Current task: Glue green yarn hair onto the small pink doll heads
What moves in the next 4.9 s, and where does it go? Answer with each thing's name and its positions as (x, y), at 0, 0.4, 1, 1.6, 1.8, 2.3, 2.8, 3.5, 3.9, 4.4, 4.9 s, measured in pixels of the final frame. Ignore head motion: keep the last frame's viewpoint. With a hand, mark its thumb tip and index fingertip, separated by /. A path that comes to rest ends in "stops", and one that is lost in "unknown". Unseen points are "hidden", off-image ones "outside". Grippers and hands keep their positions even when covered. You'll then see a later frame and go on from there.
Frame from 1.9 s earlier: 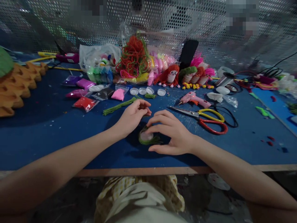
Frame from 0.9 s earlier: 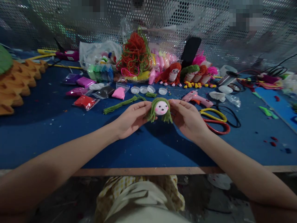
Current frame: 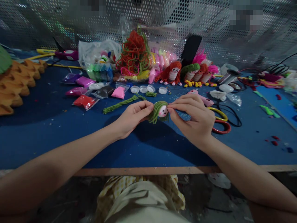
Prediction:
pink doll head with green yarn hair: (160, 111) (162, 113) (161, 112) (158, 114) (159, 112) (159, 109) (159, 112) (159, 109) (160, 112) (155, 102) (148, 100)
left hand: (157, 106)/(154, 111) (159, 109)/(155, 113) (156, 106)/(153, 112) (158, 110)/(155, 115) (157, 109)/(155, 113) (155, 105)/(154, 110) (157, 109)/(155, 113) (155, 104)/(153, 110) (157, 108)/(154, 114) (149, 100)/(146, 104) (143, 97)/(140, 100)
right hand: (169, 109)/(165, 111) (170, 108)/(170, 112) (189, 100)/(186, 102) (164, 113)/(161, 114) (170, 111)/(168, 114) (169, 112)/(167, 115) (166, 113)/(165, 116) (173, 104)/(170, 107) (169, 109)/(165, 110) (188, 101)/(185, 105) (178, 106)/(174, 115)

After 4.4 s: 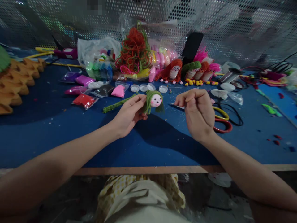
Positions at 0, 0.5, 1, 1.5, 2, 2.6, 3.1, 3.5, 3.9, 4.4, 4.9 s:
pink doll head with green yarn hair: (155, 101) (148, 98) (147, 102) (156, 116) (159, 123) (162, 115) (162, 114) (163, 112) (164, 112) (162, 107) (162, 107)
left hand: (149, 99)/(146, 103) (143, 96)/(140, 99) (140, 97)/(144, 97) (156, 103)/(154, 111) (162, 112)/(154, 118) (160, 110)/(156, 113) (158, 107)/(155, 111) (157, 115)/(157, 110) (158, 118)/(157, 109) (162, 116)/(156, 106) (161, 116)/(156, 105)
right hand: (189, 100)/(186, 104) (179, 105)/(175, 114) (164, 115)/(164, 117) (164, 113)/(162, 118) (163, 117)/(163, 122) (167, 107)/(164, 112) (170, 112)/(164, 112) (170, 114)/(165, 111) (168, 117)/(165, 110) (166, 114)/(165, 107) (171, 98)/(162, 105)

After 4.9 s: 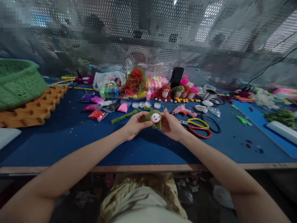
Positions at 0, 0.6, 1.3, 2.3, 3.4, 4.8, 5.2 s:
pink doll head with green yarn hair: (155, 118) (153, 123) (159, 113) (151, 123) (150, 122) (152, 121) (154, 123)
left hand: (155, 123)/(152, 117) (152, 118)/(150, 119) (145, 115)/(146, 116) (155, 123)/(156, 118) (149, 125)/(153, 113) (153, 127)/(150, 107) (157, 135)/(158, 116)
right hand: (161, 112)/(156, 117) (156, 115)/(156, 119) (163, 109)/(163, 109) (157, 122)/(157, 118) (160, 123)/(159, 124) (157, 122)/(155, 122) (159, 121)/(157, 123)

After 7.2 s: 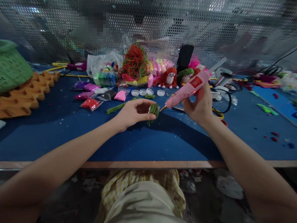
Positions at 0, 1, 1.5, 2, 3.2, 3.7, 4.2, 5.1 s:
pink hot glue gun: hidden (187, 89) (187, 87) hidden (195, 86) (194, 87) (192, 87) (195, 90)
left hand: (158, 119)/(155, 105) (159, 120)/(155, 107) (158, 122)/(156, 108) (158, 121)/(155, 107) (157, 124)/(154, 107) (157, 125)/(155, 108) (156, 126)/(155, 108) (156, 123)/(154, 109)

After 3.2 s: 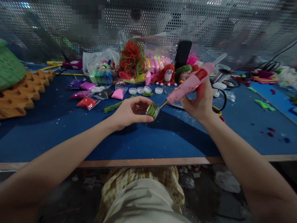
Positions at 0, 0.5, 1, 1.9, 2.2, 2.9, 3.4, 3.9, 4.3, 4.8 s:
pink doll head with green yarn hair: (153, 111) (153, 112) (152, 112) (152, 112) (152, 113) (133, 84) (122, 79) (120, 79) (124, 83) (146, 104)
pink hot glue gun: (192, 83) (191, 83) (189, 83) (192, 86) (191, 85) (186, 83) (187, 95) (187, 95) hidden hidden
small bunch of green yarn strands: hidden hidden hidden hidden hidden (142, 105) (139, 103) (141, 101) (135, 93) hidden
left hand: (154, 122)/(152, 105) (154, 123)/(152, 106) (153, 124)/(152, 106) (153, 121)/(151, 107) (153, 123)/(151, 107) (134, 82)/(131, 77) (122, 75)/(118, 77) (117, 76)/(117, 76) (117, 78)/(124, 79) (146, 102)/(149, 100)

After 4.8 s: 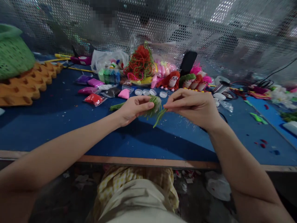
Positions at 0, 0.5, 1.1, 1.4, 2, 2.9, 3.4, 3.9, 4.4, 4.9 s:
pink doll head with green yarn hair: (155, 105) (159, 112) (162, 113) (162, 112) (162, 113) (159, 106) (158, 106) (160, 109) (161, 111) (157, 110)
left hand: (156, 104)/(157, 102) (160, 109)/(163, 108) (160, 110)/(163, 110) (159, 111)/(162, 110) (159, 112)/(161, 109) (162, 118)/(155, 101) (163, 120)/(153, 102) (163, 123)/(154, 106) (162, 124)/(155, 107) (153, 106)/(157, 107)
right hand: (169, 110)/(164, 108) (167, 107)/(162, 110) (169, 102)/(164, 104) (169, 102)/(166, 101) (169, 103)/(166, 103) (167, 114)/(167, 108) (163, 116)/(163, 113) (163, 118)/(164, 105) (162, 123)/(161, 100) (172, 108)/(165, 97)

